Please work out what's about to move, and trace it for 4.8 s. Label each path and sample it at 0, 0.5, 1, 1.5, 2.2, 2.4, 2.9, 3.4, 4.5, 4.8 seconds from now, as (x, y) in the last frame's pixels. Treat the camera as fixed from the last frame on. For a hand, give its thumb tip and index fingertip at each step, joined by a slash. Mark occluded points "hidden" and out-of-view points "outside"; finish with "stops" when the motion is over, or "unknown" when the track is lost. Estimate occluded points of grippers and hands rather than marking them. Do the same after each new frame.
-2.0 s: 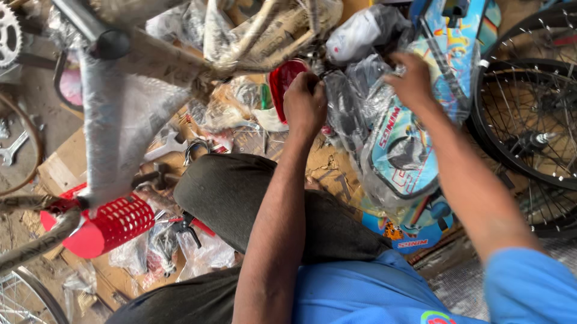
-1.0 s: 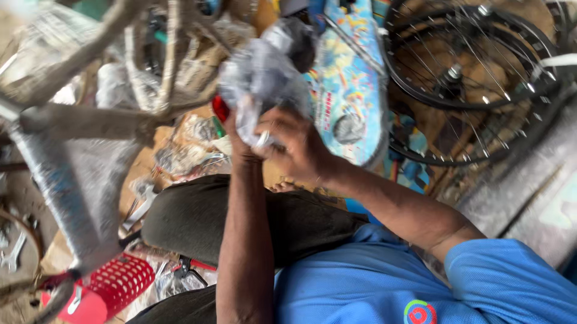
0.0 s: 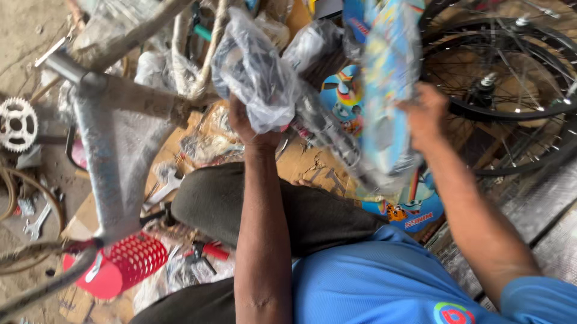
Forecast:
clear plastic parts bag: (255, 72) (258, 72) (182, 281) outside (154, 298) (190, 235) (206, 239) (223, 236) (212, 233) (207, 227)
plastic-wrapped blue chain guard: (392, 86) (496, 49) (406, 82) stops
long black part in plastic sleeve: (329, 131) (329, 131) (290, 132) (119, 237) (162, 236) (158, 210) stops
left hand: (231, 91)/(249, 69) (236, 92)/(253, 67) (128, 250)/(131, 220) outside/(100, 315) (147, 307)/(153, 284) (176, 257)/(184, 244) (173, 243)/(169, 234) (208, 227)/(204, 217) (240, 250)/(246, 241) (213, 241)/(224, 235)
right hand: (397, 99)/(407, 83) (436, 73)/(458, 55) (333, 151)/(338, 123) (261, 165)/(222, 145) (189, 224)/(176, 213) (184, 219)/(180, 230) (177, 218)/(179, 217) (190, 223)/(193, 221) (214, 229)/(209, 233) (210, 225)/(205, 231)

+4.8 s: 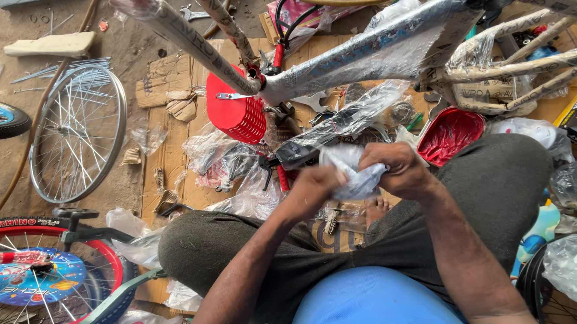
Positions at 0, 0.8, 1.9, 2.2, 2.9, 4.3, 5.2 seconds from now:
clear plastic parts bag: (352, 171) (311, 161) (337, 178) (359, 200) (293, 185) (307, 179) (366, 173)
left hand: (345, 185)/(344, 187) (300, 147)/(299, 150) (334, 177)/(335, 173) (347, 219)/(347, 217) (309, 144)/(294, 142) (300, 141)/(296, 148) (348, 172)/(355, 169)
right hand: (363, 176)/(359, 176) (331, 162)/(324, 152) (335, 152)/(338, 156) (355, 188)/(368, 185) (309, 191)/(296, 172) (314, 204)/(326, 195) (361, 148)/(355, 139)

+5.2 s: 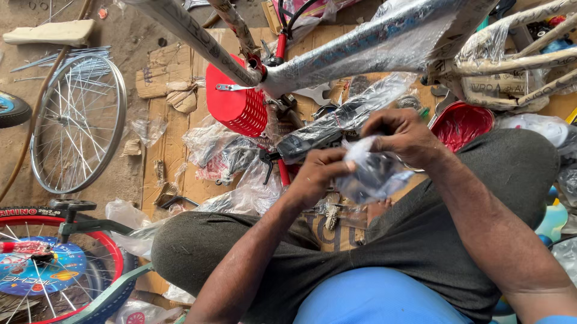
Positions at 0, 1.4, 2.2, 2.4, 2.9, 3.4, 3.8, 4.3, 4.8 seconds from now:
clear plastic parts bag: (371, 171) (357, 205) (290, 201) (289, 203) (332, 162) (339, 161) (334, 144) (290, 133) (327, 117)
coiled black cable: hidden hidden hidden hidden hidden hidden hidden (324, 127) (349, 109)
left hand: (353, 170)/(361, 166) (359, 182)/(363, 186) (228, 116)/(242, 136) (203, 129)/(221, 143) (324, 153)/(334, 146) (329, 157)/(328, 166) (334, 158)/(318, 154) (310, 139)/(314, 140) (340, 129)/(343, 134)
right hand: (367, 145)/(361, 136) (367, 148)/(361, 151) (339, 192)/(357, 194) (340, 202)/(344, 204) (351, 123)/(357, 133) (351, 144)/(349, 141) (351, 137)/(351, 135) (365, 115)/(364, 109) (351, 118)/(349, 115)

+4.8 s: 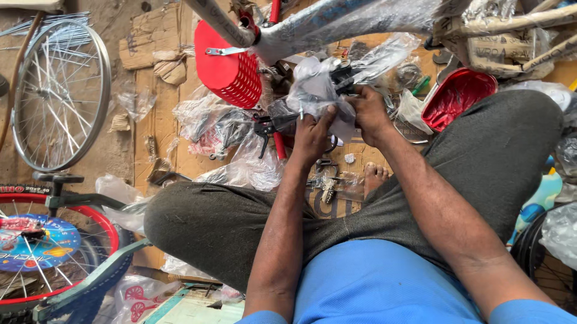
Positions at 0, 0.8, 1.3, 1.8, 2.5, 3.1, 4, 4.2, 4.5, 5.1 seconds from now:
clear plastic parts bag: (317, 92) (309, 121) (313, 117) (322, 119) (294, 100) outside hidden hidden hidden hidden
coiled black cable: (343, 86) (368, 106) (370, 80) stops
black brake caliper: hidden hidden (342, 112) (351, 111) (374, 77) (296, 141) (238, 132) (257, 128) (274, 121) (259, 114)
left hand: (333, 107)/(336, 113) (300, 111)/(308, 105) (295, 102)/(296, 99) (294, 108)/(295, 115) (282, 134)/(278, 124) (296, 162)/(280, 123) (125, 134)/(144, 117) (206, 136)/(215, 117) (229, 129)/(233, 112) (240, 127)/(216, 80)
right hand: (344, 95)/(343, 91) (380, 76)/(371, 74) (328, 118)/(335, 113) (345, 110)/(350, 111) (369, 78)/(363, 79) (307, 135)/(298, 139) (254, 153)/(260, 149) (249, 146)/(255, 142) (249, 145)/(255, 142) (284, 80)/(280, 86)

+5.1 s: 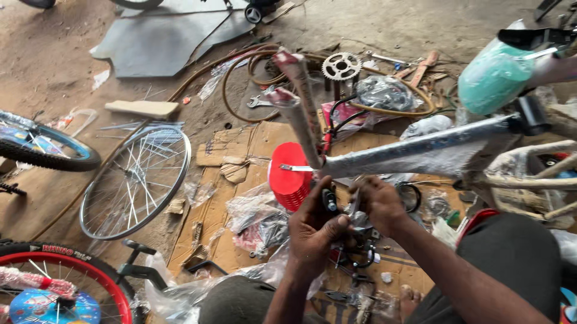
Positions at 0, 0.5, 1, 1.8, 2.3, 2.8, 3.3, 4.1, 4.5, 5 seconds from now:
black brake caliper: (341, 209) (375, 220) (374, 214) (338, 224) (351, 213) (354, 214) (353, 213) (364, 222) (369, 223) (367, 216)
small metal wrench: hidden hidden hidden hidden (386, 221) (385, 211) (385, 216) (386, 199) (390, 224) (384, 229)
left hand: (344, 218)/(328, 180) (386, 230)/(372, 198) (391, 236)/(375, 196) (352, 248)/(365, 229) (359, 221)/(354, 194) (363, 226)/(357, 196) (366, 224)/(349, 192) (366, 232)/(361, 217) (364, 234)/(366, 212) (370, 223)/(361, 212)
right hand: (357, 186)/(350, 189) (402, 226)/(392, 222) (398, 224)/(391, 224) (403, 225)/(401, 227) (371, 219)/(370, 215) (371, 219)/(375, 220) (367, 219)/(370, 218) (376, 201)/(375, 202) (371, 228)/(367, 215) (370, 220)/(377, 212)

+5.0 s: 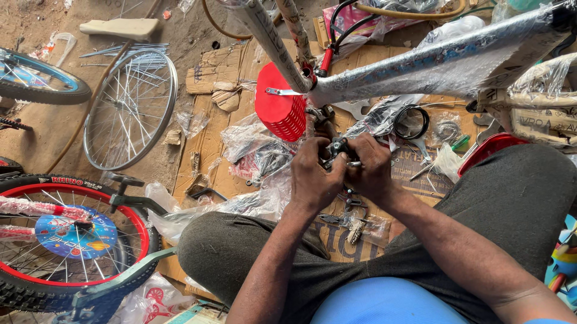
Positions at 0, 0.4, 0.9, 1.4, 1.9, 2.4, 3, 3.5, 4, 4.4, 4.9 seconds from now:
black brake caliper: (335, 150) (332, 155) (337, 148) (329, 156) (330, 158) (330, 162) (327, 167) (334, 163) (333, 164) (321, 154) (324, 154)
small metal wrench: (353, 163) (357, 145) (362, 139) (343, 167) (349, 156) (355, 157) (346, 161) (353, 155) (351, 156) (338, 181) (336, 161)
left hand: (338, 157)/(329, 146) (334, 164)/(330, 147) (342, 159)/(336, 136) (328, 163)/(326, 151) (333, 166)/(323, 153) (331, 170)/(326, 152) (333, 175)/(329, 156) (336, 179)/(329, 159) (335, 177)/(329, 161) (329, 160)/(322, 148) (309, 148)/(320, 154)
right hand: (340, 154)/(346, 145) (350, 151)/(344, 135) (351, 144)/(342, 140) (332, 155)/(336, 147) (337, 154)/(336, 148) (339, 165)/(332, 156) (330, 171)/(336, 165) (362, 155)/(353, 152) (346, 161)/(342, 154) (340, 183)/(331, 193) (356, 149)/(344, 160)

